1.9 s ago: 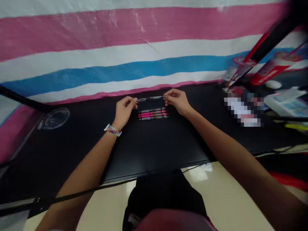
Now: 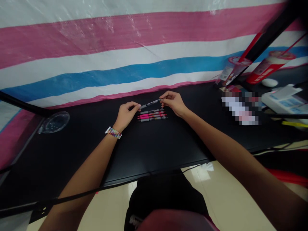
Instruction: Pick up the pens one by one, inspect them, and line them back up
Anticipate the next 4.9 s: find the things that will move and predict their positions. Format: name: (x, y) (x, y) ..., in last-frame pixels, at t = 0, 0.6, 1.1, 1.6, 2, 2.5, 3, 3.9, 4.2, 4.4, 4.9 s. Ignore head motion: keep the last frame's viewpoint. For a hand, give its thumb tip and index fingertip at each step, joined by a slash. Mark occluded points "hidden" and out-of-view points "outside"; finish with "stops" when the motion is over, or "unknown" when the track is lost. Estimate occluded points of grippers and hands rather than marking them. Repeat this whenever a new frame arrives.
black and grey pen: (150, 103) (151, 101) (148, 99) (150, 97) (150, 97) (150, 99) (148, 100) (151, 100) (151, 100) (151, 100) (152, 106)
left hand: (140, 104)/(141, 108) (141, 105)/(141, 104) (140, 102)/(139, 100) (140, 102)/(140, 100) (140, 102)/(139, 100) (141, 103)/(142, 101) (142, 105)/(143, 102) (144, 106)/(143, 104) (143, 106)/(142, 104) (143, 106)/(142, 105) (144, 107)/(145, 106)
right hand: (160, 101)/(162, 99) (161, 100)/(162, 98) (163, 97)/(157, 94) (164, 91)/(157, 93) (162, 94)/(159, 93) (158, 95)/(156, 94) (158, 96)/(156, 95) (161, 95)/(158, 94) (159, 94)/(156, 94) (156, 96)/(155, 96) (161, 105)/(158, 104)

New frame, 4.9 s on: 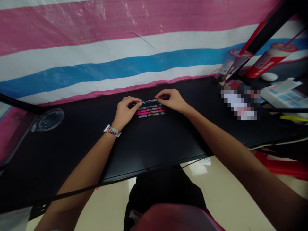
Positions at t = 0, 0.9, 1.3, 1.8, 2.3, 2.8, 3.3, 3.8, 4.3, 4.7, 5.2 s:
black and grey pen: (151, 115) (151, 115) (148, 116) (148, 114) (146, 100) (146, 98) (146, 97) (145, 96) (148, 93) (146, 97) (146, 98)
left hand: (141, 103)/(142, 102) (140, 106)/(143, 106) (138, 103)/(142, 105) (142, 102)/(144, 106) (141, 102)/(141, 103) (142, 101)/(139, 99) (138, 97)/(135, 99) (131, 93)/(133, 103) (132, 95)/(132, 97) (138, 101)/(135, 97) (135, 98)/(135, 91)
right hand: (159, 101)/(156, 100) (160, 103)/(155, 105) (151, 114)/(151, 117) (151, 115)/(148, 116) (155, 97)/(153, 96) (155, 95)/(153, 94) (156, 94)/(156, 93) (157, 93)/(157, 92) (162, 91)/(161, 89) (158, 96)/(156, 93) (157, 97)/(155, 94)

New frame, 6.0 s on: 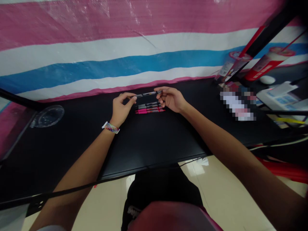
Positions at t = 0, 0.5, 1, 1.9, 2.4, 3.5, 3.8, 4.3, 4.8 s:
black and grey pen: (147, 94) (148, 93) (148, 92) (149, 93) (148, 92) (148, 101) stops
left hand: (136, 97)/(137, 97) (135, 98)/(136, 97) (136, 97)/(136, 97) (137, 98)/(137, 97) (137, 98)/(137, 97) (138, 102)/(141, 101) stops
right hand: (162, 91)/(155, 91) (162, 90)/(158, 87) (164, 89)/(158, 88) (163, 90)/(160, 88) (162, 88)/(160, 88) (163, 99)/(159, 99) (161, 100)/(159, 101) (159, 100)/(157, 101) (148, 115)/(149, 116)

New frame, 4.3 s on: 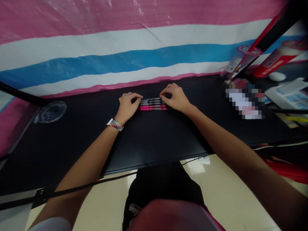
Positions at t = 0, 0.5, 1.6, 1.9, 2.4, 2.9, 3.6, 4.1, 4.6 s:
pink pen: (153, 108) (150, 109) (150, 96) (149, 94) (150, 93) (147, 92) (149, 93) stops
left hand: (139, 100)/(143, 99) (139, 98)/(142, 98) (144, 98)/(145, 97) (144, 96)/(143, 94) (140, 93)/(138, 95) (134, 87)/(134, 99) (137, 90)/(135, 101) (141, 95)/(140, 87) (141, 94)/(142, 96)
right hand: (162, 97)/(160, 98) (151, 112)/(151, 113) (157, 95)/(157, 93) (158, 93)/(157, 91) (160, 91)/(159, 89) (160, 91)/(160, 89) (159, 94)/(159, 91) stops

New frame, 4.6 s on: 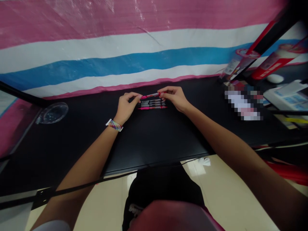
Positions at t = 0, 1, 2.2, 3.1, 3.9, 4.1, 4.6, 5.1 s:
pink pen: (151, 96) (154, 92) (153, 88) stops
left hand: (141, 95)/(142, 98) (143, 96)/(139, 94) (142, 94)/(139, 92) stops
right hand: (159, 95)/(158, 92) (168, 87)/(154, 91) (167, 85)/(155, 84) (167, 81)/(154, 79) (166, 81)/(155, 78) (166, 81)/(154, 78) (165, 81)/(153, 79) (167, 80)/(154, 80)

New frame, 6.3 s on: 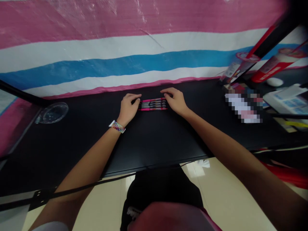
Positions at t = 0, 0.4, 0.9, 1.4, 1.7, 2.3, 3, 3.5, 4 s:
pink pen: (154, 109) (154, 109) (154, 109) (151, 114) (152, 102) (151, 98) (149, 96) (150, 95) (151, 93)
left hand: (139, 100)/(142, 96) (143, 96)/(144, 91) (138, 96)/(141, 94) (142, 96)/(145, 95) (151, 103)/(152, 103) (144, 98)/(146, 99) (139, 92)/(141, 99) (139, 92)/(139, 104) (134, 89)/(135, 106)
right hand: (165, 95)/(159, 93) (161, 97)/(156, 89) (155, 105)/(153, 107) (153, 114)/(151, 115) (154, 104)/(153, 103) (157, 98)/(158, 96) (160, 96)/(159, 93) (161, 94)/(160, 92) (165, 91)/(165, 89)

